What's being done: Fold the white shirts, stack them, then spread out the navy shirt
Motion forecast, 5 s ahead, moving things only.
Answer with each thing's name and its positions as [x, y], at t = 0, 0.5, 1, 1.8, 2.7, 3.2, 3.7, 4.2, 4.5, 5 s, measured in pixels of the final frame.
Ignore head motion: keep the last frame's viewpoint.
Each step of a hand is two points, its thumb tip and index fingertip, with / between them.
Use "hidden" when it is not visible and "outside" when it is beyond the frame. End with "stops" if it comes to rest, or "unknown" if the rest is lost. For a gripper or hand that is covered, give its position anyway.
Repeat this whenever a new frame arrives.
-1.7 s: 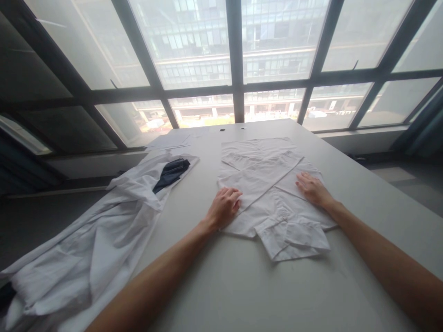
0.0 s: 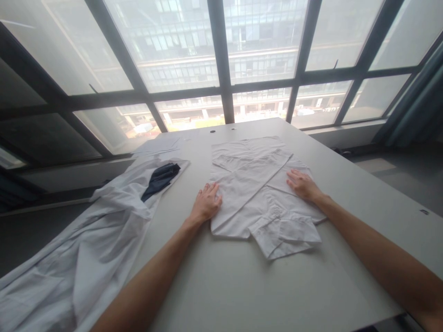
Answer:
left hand: [220, 197]/[220, 185] [225, 198]/[230, 187] [218, 194]/[219, 184] [226, 198]/[228, 184] [223, 197]/[226, 189] [232, 208]/[236, 198] [263, 253]/[272, 237] [260, 236]/[265, 234] [256, 222]/[257, 226] [247, 209]/[246, 197]
right hand: [288, 180]/[287, 174] [288, 180]/[287, 173] [288, 180]/[287, 174] [288, 180]/[286, 174] [288, 180]/[286, 174] [289, 180]/[286, 173] [301, 201]/[295, 201] [315, 226]/[306, 221] [310, 218]/[307, 219] [300, 204]/[297, 200]

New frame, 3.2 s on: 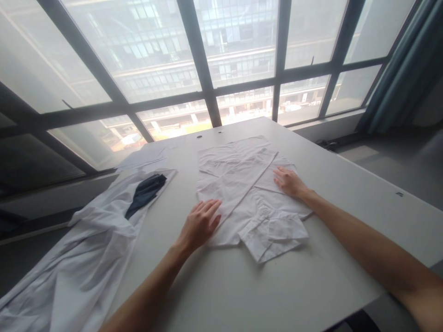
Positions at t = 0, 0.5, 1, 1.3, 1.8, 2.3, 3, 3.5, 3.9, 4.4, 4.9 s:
left hand: [220, 215]/[224, 204] [253, 258]/[260, 240] [248, 240]/[253, 238] [243, 227]/[245, 230] [235, 214]/[234, 201] [251, 237]/[257, 217] [253, 241]/[256, 219] [253, 240]/[257, 218] [248, 233]/[253, 214] [245, 231]/[253, 218] [245, 232]/[249, 213]
right hand: [276, 179]/[273, 172] [286, 199]/[281, 199] [300, 223]/[292, 219] [294, 216]/[293, 217] [286, 203]/[284, 198] [283, 204]/[275, 199] [275, 226]/[271, 198] [289, 203]/[276, 182] [274, 233]/[262, 210] [294, 215]/[281, 196] [276, 223]/[262, 206]

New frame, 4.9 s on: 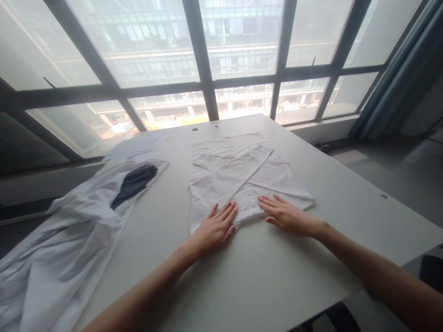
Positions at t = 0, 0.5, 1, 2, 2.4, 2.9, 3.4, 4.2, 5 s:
white shirt: [242, 180] [242, 180] [242, 180] [246, 180] [245, 180] [249, 180] stops
left hand: [235, 227]/[240, 209] [229, 216]/[234, 199] [197, 203]/[204, 194] [220, 217]/[230, 209] [221, 217]/[230, 208] [224, 223]/[235, 208] [232, 239]/[246, 219] [203, 197]/[206, 186] [210, 203]/[197, 217]
right hand: [266, 219]/[254, 203] [265, 214]/[258, 206] [266, 210]/[267, 214] [311, 175]/[304, 169] [306, 179]/[299, 175] [295, 183]/[296, 188] [298, 177]/[295, 171] [288, 184]/[286, 178] [295, 179]/[294, 182]

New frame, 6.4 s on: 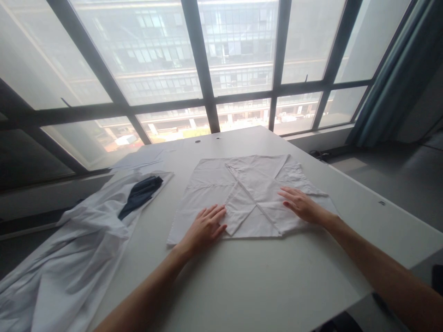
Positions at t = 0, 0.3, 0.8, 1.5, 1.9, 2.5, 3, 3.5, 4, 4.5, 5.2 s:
white shirt: [247, 196] [247, 195] [247, 195] [248, 195] [250, 195] [250, 199] [249, 186] [250, 185] [249, 184] [249, 185] [244, 184]
left hand: [225, 225]/[228, 212] [226, 223]/[228, 211] [225, 225]/[228, 211] [215, 224]/[219, 206] [172, 251]/[181, 238] [169, 246]/[175, 251] [177, 191]/[178, 188] [190, 193]/[189, 194] [235, 201]/[238, 190] [243, 205]/[243, 192] [241, 204]/[243, 192]
right hand: [284, 203]/[277, 195] [284, 201]/[277, 195] [286, 199]/[279, 194] [319, 204]/[313, 199] [325, 226]/[320, 222] [335, 221]/[333, 221] [320, 182]/[320, 183] [300, 177]/[300, 180] [266, 189]/[261, 184] [248, 206]/[243, 194] [288, 181]/[285, 173]

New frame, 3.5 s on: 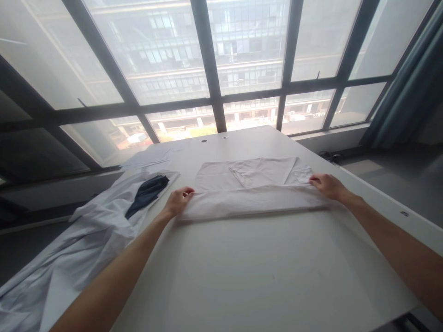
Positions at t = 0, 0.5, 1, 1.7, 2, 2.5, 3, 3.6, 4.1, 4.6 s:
white shirt: [256, 187] [256, 187] [255, 187] [250, 186] [251, 185] [253, 186] [252, 187] [253, 186] [252, 187] [247, 194]
left hand: [195, 193]/[195, 194] [240, 204]/[243, 193] [248, 208]/[249, 194] [247, 207]/[248, 194] [247, 207]/[249, 195] [242, 201]/[236, 190] [226, 199]/[211, 192] [218, 196]/[207, 189] [233, 203]/[232, 192] [231, 215]/[229, 202]
right hand: [310, 181]/[310, 183] [274, 193]/[268, 188] [253, 210]/[248, 196] [296, 184]/[294, 176] [300, 179]/[299, 171] [276, 194]/[275, 182] [280, 188]/[276, 179] [277, 195]/[274, 184] [270, 201]/[265, 190] [271, 209]/[264, 193]

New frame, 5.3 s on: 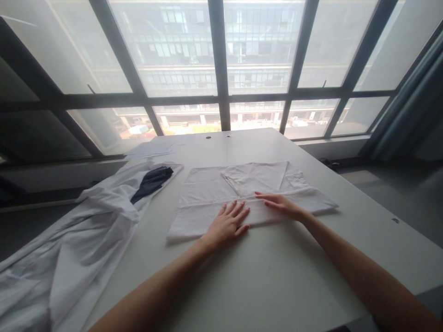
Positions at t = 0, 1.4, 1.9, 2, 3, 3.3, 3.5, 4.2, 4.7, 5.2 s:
white shirt: [244, 195] [242, 195] [244, 195] [243, 196] [249, 200] [248, 207] [247, 209] [245, 213] [247, 211] [251, 210]
left hand: [249, 227]/[250, 209] [247, 225]/[249, 208] [247, 222]/[241, 203] [248, 221]/[241, 203] [197, 217]/[190, 205] [192, 225]/[186, 212] [190, 209]/[182, 198] [194, 176]/[195, 173] [189, 170]/[190, 168] [182, 184]/[184, 182]
right hand: [264, 203]/[255, 197] [285, 180]/[270, 184] [283, 181]/[270, 185] [283, 181]/[270, 185] [267, 201]/[263, 206] [266, 208]/[262, 217] [273, 190]/[267, 191] [281, 171]/[278, 170] [285, 166]/[284, 166] unknown

